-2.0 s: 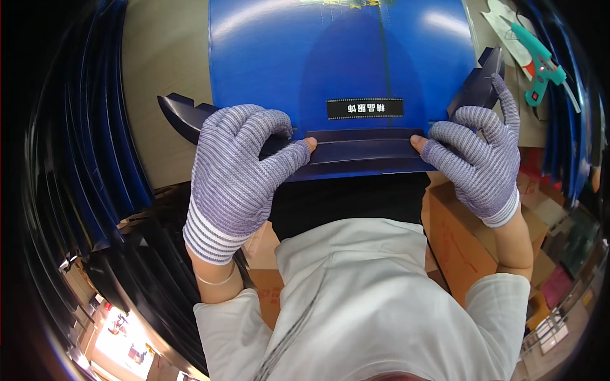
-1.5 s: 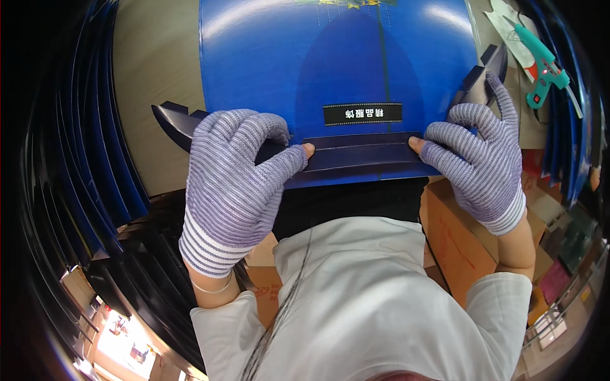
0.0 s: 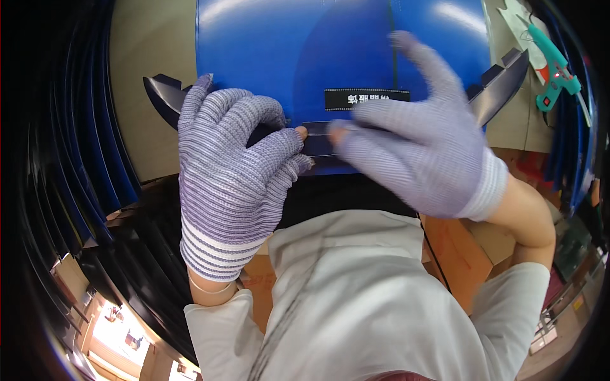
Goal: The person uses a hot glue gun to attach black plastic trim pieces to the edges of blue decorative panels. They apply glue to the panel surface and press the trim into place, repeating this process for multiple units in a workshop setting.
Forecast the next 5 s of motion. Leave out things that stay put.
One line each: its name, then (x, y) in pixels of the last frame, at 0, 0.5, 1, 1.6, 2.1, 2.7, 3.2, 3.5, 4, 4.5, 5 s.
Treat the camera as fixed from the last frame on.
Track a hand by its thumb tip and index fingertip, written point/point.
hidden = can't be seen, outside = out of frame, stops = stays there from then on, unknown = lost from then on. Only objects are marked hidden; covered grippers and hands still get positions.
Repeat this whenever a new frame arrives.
dark notched trim strip: (319, 146) (370, 145) (366, 134) (376, 136) (372, 135) (368, 140) (369, 156) (366, 159) (343, 175) (335, 181) (335, 173)
teal hot glue gun: (554, 63) (554, 63) (554, 63) (554, 63) (554, 63) (554, 63) (554, 63) (551, 52) (390, 131) (375, 142) (382, 136)
left hand: (291, 166)/(295, 136) (278, 156)/(288, 127) (237, 102)/(269, 81) (296, 71)/(264, 13) (326, 26)/(309, 16) (359, 10)/(330, 3) (255, 77)/(223, 31) (226, 76)/(197, 42) (224, 78)/(208, 36) (223, 84)/(214, 38) (228, 85)/(220, 40)
right hand: (364, 146)/(336, 137) (464, 137)/(445, 126) (464, 94)/(446, 81) (448, 82)/(464, 33) (412, 37)/(423, 17) (376, 18)/(383, 8) (554, 102)/(551, 101) (534, 60)/(535, 55) (375, 167)/(403, 108) (379, 169)/(399, 119) (375, 165)/(403, 117)

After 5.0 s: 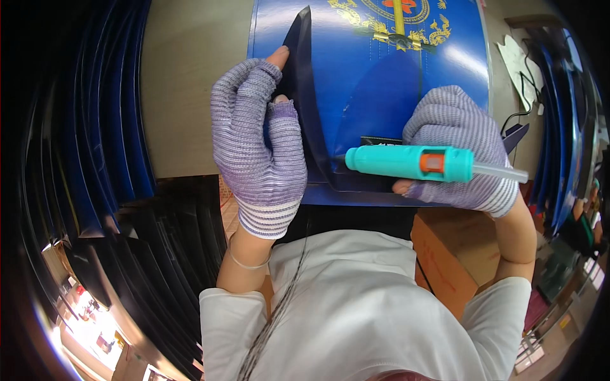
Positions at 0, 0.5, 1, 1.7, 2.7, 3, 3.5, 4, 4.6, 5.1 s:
dark notched trim strip: (367, 190) (379, 186) (383, 184) (388, 183) (391, 182) (391, 183) (390, 183) (386, 182) (392, 185) (393, 185)
teal hot glue gun: (411, 162) (422, 143) (427, 127) (461, 84) (471, 86) (475, 75) (469, 74) (440, 119) (474, 79) (483, 76)
left hand: (278, 100)/(282, 56) (280, 100)/(285, 57) (281, 99)/(280, 59) (280, 98)/(280, 59) (282, 103)/(282, 61) (281, 103)/(281, 61) (282, 103)/(279, 62) (279, 102)/(284, 61) (287, 105)/(288, 63) (328, 101)/(338, 57)
right hand: (393, 186)/(418, 148) (399, 171)/(422, 133) (402, 151)/(431, 126) (431, 105)/(452, 92) (438, 110)/(463, 95) (444, 94)/(474, 88) (446, 98)/(467, 83) (403, 149)/(442, 124) (444, 98)/(474, 85) (450, 89)/(472, 87)

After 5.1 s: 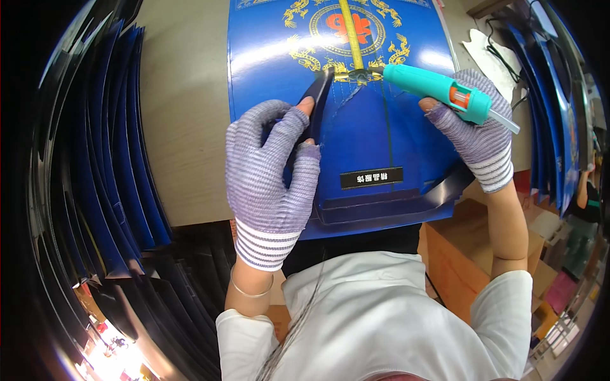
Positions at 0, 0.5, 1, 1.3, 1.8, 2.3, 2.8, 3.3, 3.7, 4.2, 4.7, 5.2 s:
teal hot glue gun: (439, 89) (435, 89) (437, 95) (429, 93) (442, 94) (448, 108) (438, 92) (431, 85) (468, 136) (470, 150) (468, 145) (471, 159)
left hand: (304, 146)/(304, 106) (320, 141)/(328, 111) (319, 136)/(325, 110) (319, 137)/(334, 105) (322, 136)/(340, 102) (322, 135)/(339, 103) (323, 132)/(338, 101) (323, 133)/(338, 100) (323, 135)/(340, 103) (321, 133)/(338, 101) stops
right hand: (414, 108)/(439, 97) (404, 106)/(431, 95) (417, 116)/(438, 92) (415, 110)/(436, 88) (424, 117)/(436, 89) (433, 127)/(453, 102) (426, 109)/(446, 96) (418, 104)/(438, 84) (451, 151)/(475, 130) (451, 164)/(479, 144) (450, 161)/(476, 132) (464, 184)/(483, 142)

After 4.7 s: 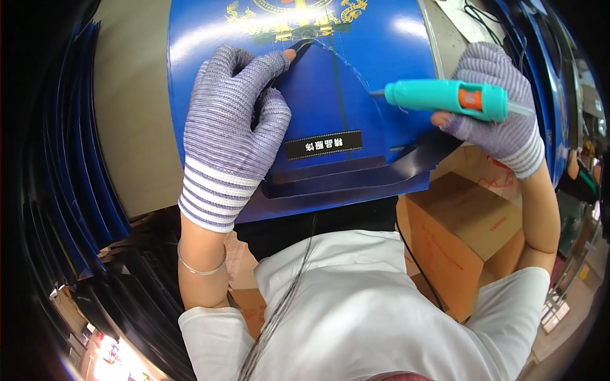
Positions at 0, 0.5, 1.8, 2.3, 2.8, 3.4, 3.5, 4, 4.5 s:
teal hot glue gun: (446, 97) (454, 114) (445, 81) (514, 42) (505, 44) stops
right hand: (426, 124)/(457, 92) (444, 151)/(466, 103) (436, 108)/(453, 75) (507, 46)/(496, 42) (524, 140)/(531, 119) (409, 109)/(421, 64) (395, 105)/(405, 60) (373, 110)/(364, 69) (344, 69)/(339, 50)

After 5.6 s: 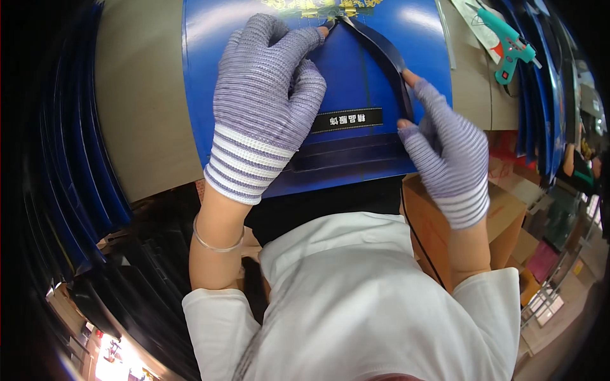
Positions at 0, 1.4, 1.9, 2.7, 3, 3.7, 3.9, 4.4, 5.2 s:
dark notched trim strip: (348, 154) (360, 98) (369, 125) (484, 206) (537, 167) (578, 150) (578, 150) hidden hidden
teal hot glue gun: (510, 41) (510, 41) (510, 41) (510, 41) (510, 41) (510, 41) (509, 39) (557, 166) (434, 165)
blue panel with gold emblem: (331, 45) (331, 45) (331, 45) (470, 20) (540, 89) (567, 83) stops
dark notched trim strip with tan back: hidden hidden hidden hidden hidden hidden hidden (413, 92) (387, 102)
left hand: (300, 66)/(316, 38) (300, 100)/(326, 36) (302, 87)/(329, 34) (227, 100)/(215, 51) (275, 48)/(271, 1) unknown
right hand: (408, 121)/(405, 74) (362, 58)/(345, 30) (359, 59)/(350, 37) (546, 123)/(556, 109) (572, 137)/(575, 128) (535, 131)/(539, 111) (490, 58)/(502, 49) (528, 143)/(519, 123) (394, 162)/(422, 155)

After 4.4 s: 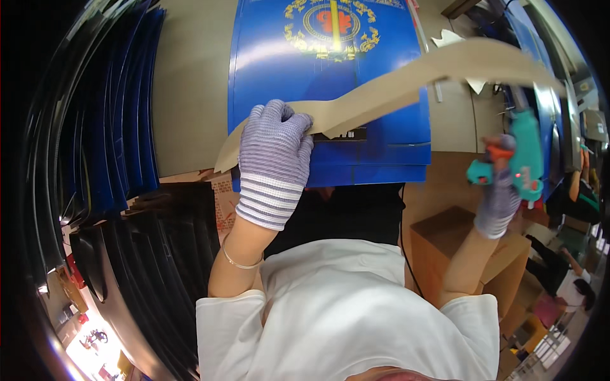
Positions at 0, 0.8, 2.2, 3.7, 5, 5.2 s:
teal hot glue gun: (523, 155) (402, 159) (414, 169) (511, 96) (485, 67) (485, 67)
dark notched trim strip with tan back: (372, 101) (360, 108) (371, 107) (374, 32) (333, 192) (341, 169)
left hand: (304, 133)/(306, 118) (302, 130)/(301, 113) (299, 127)/(297, 114) (222, 124)/(221, 111) (276, 216)/(280, 195) (276, 197)/(286, 170)
right hand: (503, 151)/(495, 137) (379, 174)/(403, 168) (387, 180)/(410, 169) (501, 98)/(501, 99) (396, 209)/(390, 192) (405, 186)/(399, 167)

